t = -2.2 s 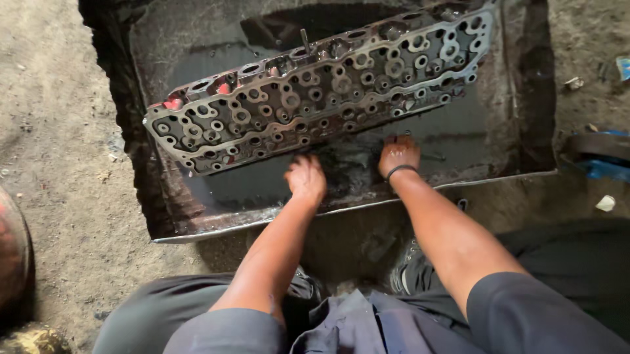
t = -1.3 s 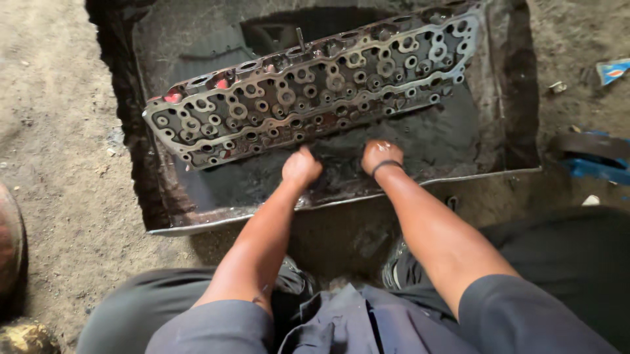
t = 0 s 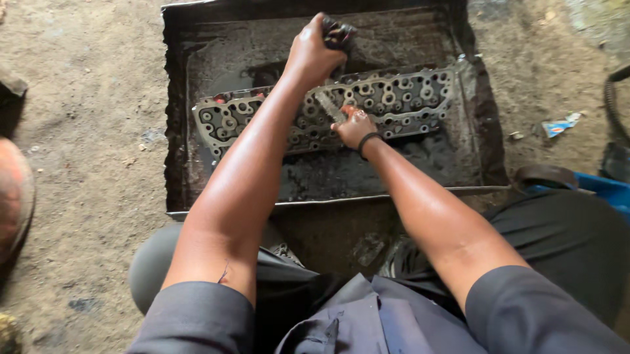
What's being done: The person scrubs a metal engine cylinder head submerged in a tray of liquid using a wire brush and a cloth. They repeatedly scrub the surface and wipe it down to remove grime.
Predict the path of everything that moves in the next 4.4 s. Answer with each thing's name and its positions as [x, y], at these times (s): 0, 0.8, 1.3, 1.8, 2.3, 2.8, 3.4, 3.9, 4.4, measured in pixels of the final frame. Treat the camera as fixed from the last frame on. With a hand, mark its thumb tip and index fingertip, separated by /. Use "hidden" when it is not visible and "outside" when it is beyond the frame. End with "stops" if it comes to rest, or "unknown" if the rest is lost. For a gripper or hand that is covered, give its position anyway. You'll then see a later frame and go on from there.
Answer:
dark wet cloth rag: [337, 34] [349, 50] [342, 48] [338, 41] [342, 43] [346, 47] [345, 46] [342, 33] hidden
wire bottle brush: [330, 107] [326, 102] [323, 101] [326, 104] [327, 109] hidden hidden hidden [309, 117]
left hand: [339, 55]/[322, 18] [342, 57]/[347, 35] [341, 56]/[342, 40] [331, 53]/[330, 28] [332, 50]/[334, 28] [332, 52]/[339, 26] [338, 52]/[338, 31] [344, 39]/[336, 25] unknown
right hand: [332, 125]/[343, 108] [338, 121]/[338, 119] [312, 107]/[323, 101] [323, 110]/[329, 114] [326, 113]/[331, 116] [326, 119]/[326, 118] [308, 111]/[312, 112] [306, 117]/[311, 121] [304, 126]/[308, 130]

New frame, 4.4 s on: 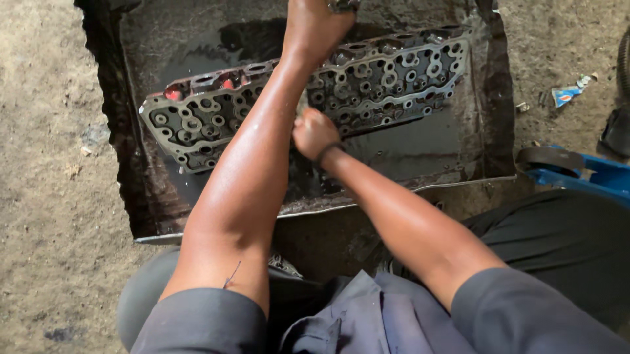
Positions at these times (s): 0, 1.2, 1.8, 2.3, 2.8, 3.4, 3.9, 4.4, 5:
dark wet cloth rag: hidden [342, 14] [340, 16] [326, 17] [317, 15] [298, 100] [283, 162] hidden hidden
wire bottle brush: [302, 104] hidden [307, 103] [301, 94] [305, 83] hidden hidden hidden hidden
right hand: [298, 116]/[302, 119] [298, 94]/[300, 99] [300, 110]/[301, 114] [297, 104]/[299, 110] [304, 90]/[308, 95] [347, 164]/[346, 155] [357, 165]/[356, 153] [348, 165]/[349, 161] [357, 165]/[359, 157]

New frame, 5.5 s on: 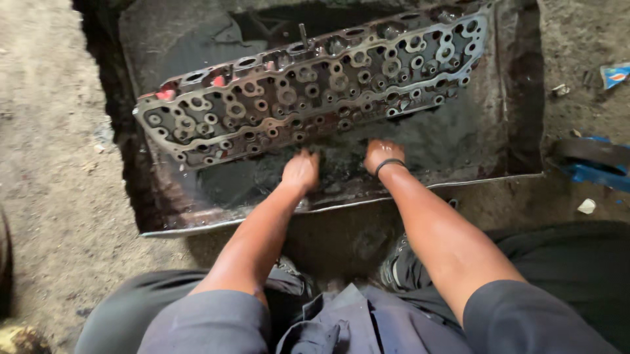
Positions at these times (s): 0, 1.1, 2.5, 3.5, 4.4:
dark wet cloth rag: hidden [302, 87] outside outside outside
wire bottle brush: hidden [278, 28] [288, 88] [289, 81] [277, 79]
left hand: [315, 170]/[316, 157] [292, 61]/[304, 50] outside outside [297, 4]/outside
right hand: [372, 155]/[374, 151] [302, 69]/[293, 76] [287, 129]/[298, 131] [297, 109]/[300, 111] [273, 94]/[268, 98]

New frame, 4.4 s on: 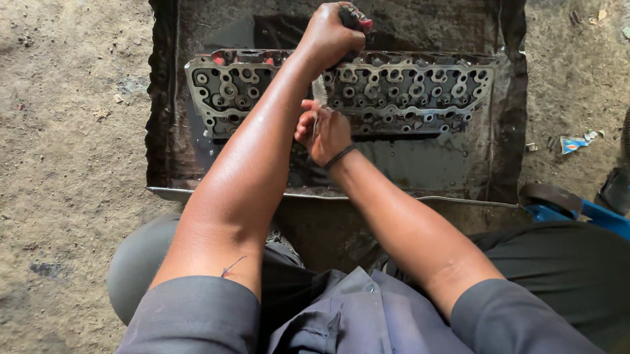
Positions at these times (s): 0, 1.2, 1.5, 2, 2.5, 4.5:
left hand: [362, 40]/[364, 25] [366, 35]/[357, 22] [367, 39]/[361, 24] [366, 34]/[361, 20] [372, 32]/[369, 25] [379, 32]/[376, 33]
right hand: [315, 105]/[307, 108] [322, 108]/[329, 106] [318, 95]/[326, 97] [317, 100]/[321, 104] [298, 97]/[311, 91] [301, 104]/[306, 105]

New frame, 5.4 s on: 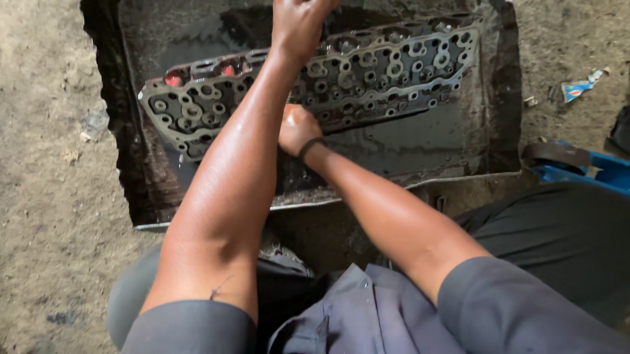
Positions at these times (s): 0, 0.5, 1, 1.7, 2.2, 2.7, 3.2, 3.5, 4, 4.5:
dark wet cloth rag: hidden hidden hidden [304, 31] [290, 135] [298, 137] [306, 139] [311, 140] [249, 11] outside
wire bottle brush: hidden hidden hidden [299, 104] hidden hidden hidden hidden [298, 117] [279, 88]
right hand: [269, 115]/[276, 115] [278, 90]/[283, 95] [266, 87]/[274, 92] [303, 123]/[307, 127] [367, 165]/[364, 159] [348, 167]/[347, 160] [356, 168]/[358, 161] [349, 162]/[347, 156] [320, 144]/[328, 135] [286, 114]/[304, 102]

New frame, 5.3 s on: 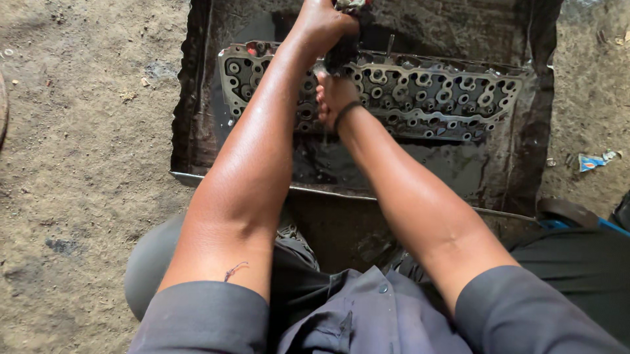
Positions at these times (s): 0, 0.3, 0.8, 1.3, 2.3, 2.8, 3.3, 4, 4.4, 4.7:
dark wet cloth rag: [346, 29] [347, 27] [348, 22] [352, 33] [346, 14] [355, 31] [358, 24] [351, 22] [354, 17] [347, 20]
wire bottle brush: [321, 71] [310, 77] [319, 71] [320, 73] [321, 78] [324, 83] [318, 91] stops
left hand: [355, 26]/[350, 9] [353, 34]/[349, 9] [350, 26]/[344, 13] [352, 46]/[361, 9] [347, 30]/[342, 5] [362, 33]/[352, 12] [367, 30]/[355, 13] [355, 23]/[347, 9] [354, 22]/[347, 19] [349, 22]/[346, 18]
right hand: [318, 77]/[321, 90] [296, 82]/[299, 85] [324, 82]/[330, 87] [315, 86]/[315, 92] [322, 85]/[318, 95] [324, 89]/[322, 96] [315, 98]/[314, 101] [320, 104]/[316, 108] [308, 105]/[308, 112] [314, 103]/[313, 105]

